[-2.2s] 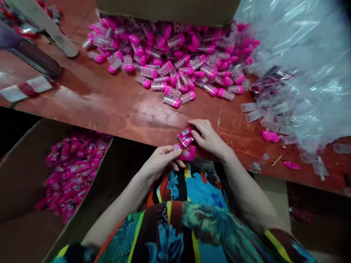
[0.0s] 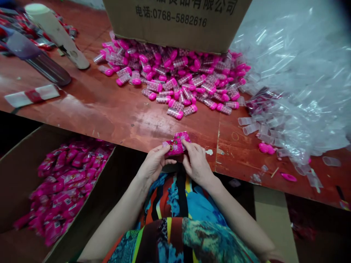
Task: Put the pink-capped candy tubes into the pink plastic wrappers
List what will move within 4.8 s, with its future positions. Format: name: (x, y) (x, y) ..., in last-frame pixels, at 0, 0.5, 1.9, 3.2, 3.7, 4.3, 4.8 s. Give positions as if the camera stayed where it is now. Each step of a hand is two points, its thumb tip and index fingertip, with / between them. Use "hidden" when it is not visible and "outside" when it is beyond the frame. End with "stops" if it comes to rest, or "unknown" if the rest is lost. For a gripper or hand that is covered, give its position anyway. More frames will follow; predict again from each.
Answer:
pink plastic wrapper: (174, 148) (177, 139) (185, 130) (185, 128) (190, 121) (174, 112) (173, 113)
stack of pink wrappers: (183, 137) (183, 129) (187, 134) stops
pink-capped candy tube: (190, 110) (190, 110) (190, 110) (190, 110) (190, 110) (189, 110) (209, 114)
left hand: (174, 146)/(176, 146) (176, 136)/(176, 137) (181, 143)/(186, 138) (199, 136)/(193, 143) (199, 123)/(194, 130) (177, 110)/(171, 118) (177, 112)/(171, 118)
right hand: (186, 155)/(181, 141) (186, 142)/(181, 130) (208, 138)/(200, 138) (196, 135)/(192, 143) (199, 119)/(197, 131) (192, 113)/(187, 108) (214, 112)/(207, 109)

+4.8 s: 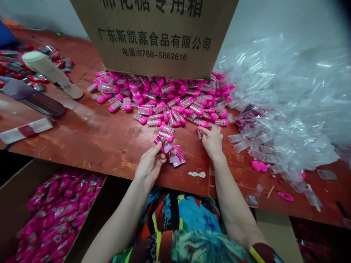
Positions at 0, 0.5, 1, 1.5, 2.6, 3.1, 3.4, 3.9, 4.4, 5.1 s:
pink plastic wrapper: (162, 142) (171, 144) (173, 147) (171, 149) (172, 149) (173, 152) (176, 154) (174, 157) (150, 157) (137, 149)
pink-capped candy tube: (201, 134) (201, 137) (196, 149) (185, 161) (182, 160) (182, 164) (181, 163) (177, 164) hidden hidden
pink-capped candy tube: (166, 136) (166, 136) (166, 136) (166, 136) (166, 136) (166, 136) (166, 136) (166, 136) (166, 136) (189, 138)
left hand: (165, 141)/(161, 147) (173, 141)/(170, 148) (174, 143)/(171, 151) (171, 143)/(170, 154) (182, 154)/(182, 166) (183, 156)/(181, 167) (185, 159)/(183, 168) (178, 159)/(179, 169) (153, 156)/(152, 162) (175, 162)/(180, 154)
right hand: (205, 133)/(198, 128) (199, 138)/(202, 136) (196, 152)/(197, 150) (188, 159)/(189, 150) (185, 167)/(185, 151) (184, 168)/(183, 151) (181, 169)/(183, 151) (179, 169)/(180, 151) unknown

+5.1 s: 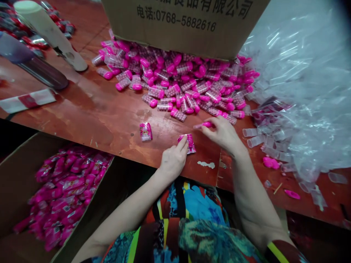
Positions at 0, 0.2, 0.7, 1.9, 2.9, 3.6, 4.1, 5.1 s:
pink plastic wrapper: hidden hidden (189, 136) (188, 143) stops
pink-capped candy tube: (203, 126) (215, 137) (216, 139) (205, 149) (207, 152) (196, 158) (199, 161) (201, 158)
left hand: (185, 150)/(189, 142) (186, 149)/(189, 145) (185, 148)/(192, 141) (195, 148)/(187, 159) (189, 141)/(183, 154) (188, 140)/(187, 156) (188, 144)/(188, 155) (189, 144)/(188, 155)
right hand: (202, 127)/(204, 126) (212, 135)/(216, 137) (207, 133)/(209, 136) (192, 149)/(197, 142) (202, 147)/(204, 145) (193, 155)/(192, 143) (202, 153)/(193, 145) (192, 161)/(199, 147)

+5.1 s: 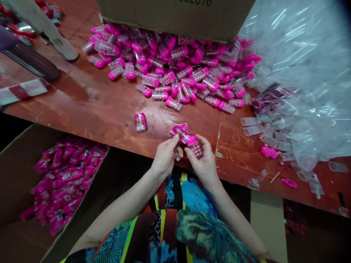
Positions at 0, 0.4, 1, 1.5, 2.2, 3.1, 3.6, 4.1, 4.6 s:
pink-capped candy tube: (195, 147) (192, 148) (191, 148) (187, 149) (186, 147) stops
left hand: (182, 132)/(182, 144) (187, 137)/(185, 150) (190, 141)/(188, 149) (192, 143)/(191, 150) (191, 140)/(188, 153) (189, 143)/(189, 149) (186, 141)/(186, 153) (186, 141)/(187, 149) (191, 146)/(188, 157)
right hand: (186, 150)/(193, 137) (188, 150)/(189, 136) (191, 147)/(192, 140) (187, 150)/(188, 136) stops

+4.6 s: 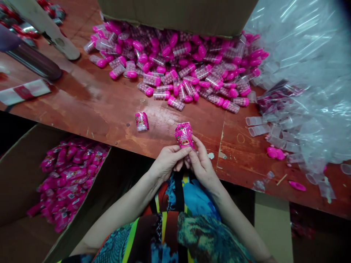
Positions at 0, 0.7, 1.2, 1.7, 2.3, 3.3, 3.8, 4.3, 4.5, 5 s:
stack of pink wrappers: hidden hidden (184, 133) (185, 134) (183, 136) (192, 128) (186, 132) (179, 136) stops
pink plastic wrapper: (184, 135) (182, 137) (145, 132) (136, 130) stops
pink plastic wrapper: hidden hidden hidden hidden (182, 130) (183, 131) (185, 126) (169, 120) (162, 116) (160, 118)
left hand: (193, 146)/(190, 158) (187, 144)/(184, 155) (151, 132)/(149, 131) (178, 136)/(179, 138) (185, 134)/(182, 141) (184, 139)/(183, 133) (193, 129)/(186, 139) (174, 119)/(170, 129) (165, 117)/(160, 127) (163, 117)/(157, 125)
right hand: (190, 152)/(190, 136) (185, 151)/(185, 140) (190, 139)/(188, 130) (186, 141)/(182, 132) (187, 134)/(188, 136) (199, 128)/(193, 130) (188, 130)/(191, 126) (175, 120)/(170, 113) (178, 104)/(172, 100) (176, 106)/(178, 104)

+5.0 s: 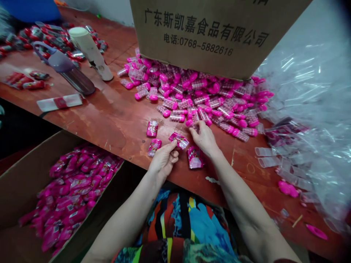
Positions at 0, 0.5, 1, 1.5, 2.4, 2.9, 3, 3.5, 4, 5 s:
pink plastic wrapper: (179, 140) (186, 142) (194, 148) (195, 149) (194, 155) (160, 142) stops
pink plastic wrapper: hidden hidden hidden hidden hidden hidden hidden (197, 153) (188, 154) (181, 140)
pink-capped candy tube: (195, 128) (200, 159) (208, 163) (204, 166) (199, 166) hidden hidden hidden hidden hidden
left hand: (180, 140)/(174, 146) (189, 145)/(183, 151) (198, 151)/(193, 159) (209, 159)/(206, 172) (206, 167)/(197, 183) (162, 141)/(177, 157) (167, 144)/(177, 164) (206, 160)/(198, 168) (193, 156)/(185, 164) (181, 140)/(177, 148)
right hand: (191, 129)/(192, 127) (201, 160)/(201, 159) (207, 165)/(207, 161) (206, 169)/(204, 154) (201, 170)/(199, 155) (200, 159)/(199, 149) (199, 159)/(197, 150) (201, 161)/(204, 149) (200, 158)/(200, 151) (181, 120)/(179, 117)

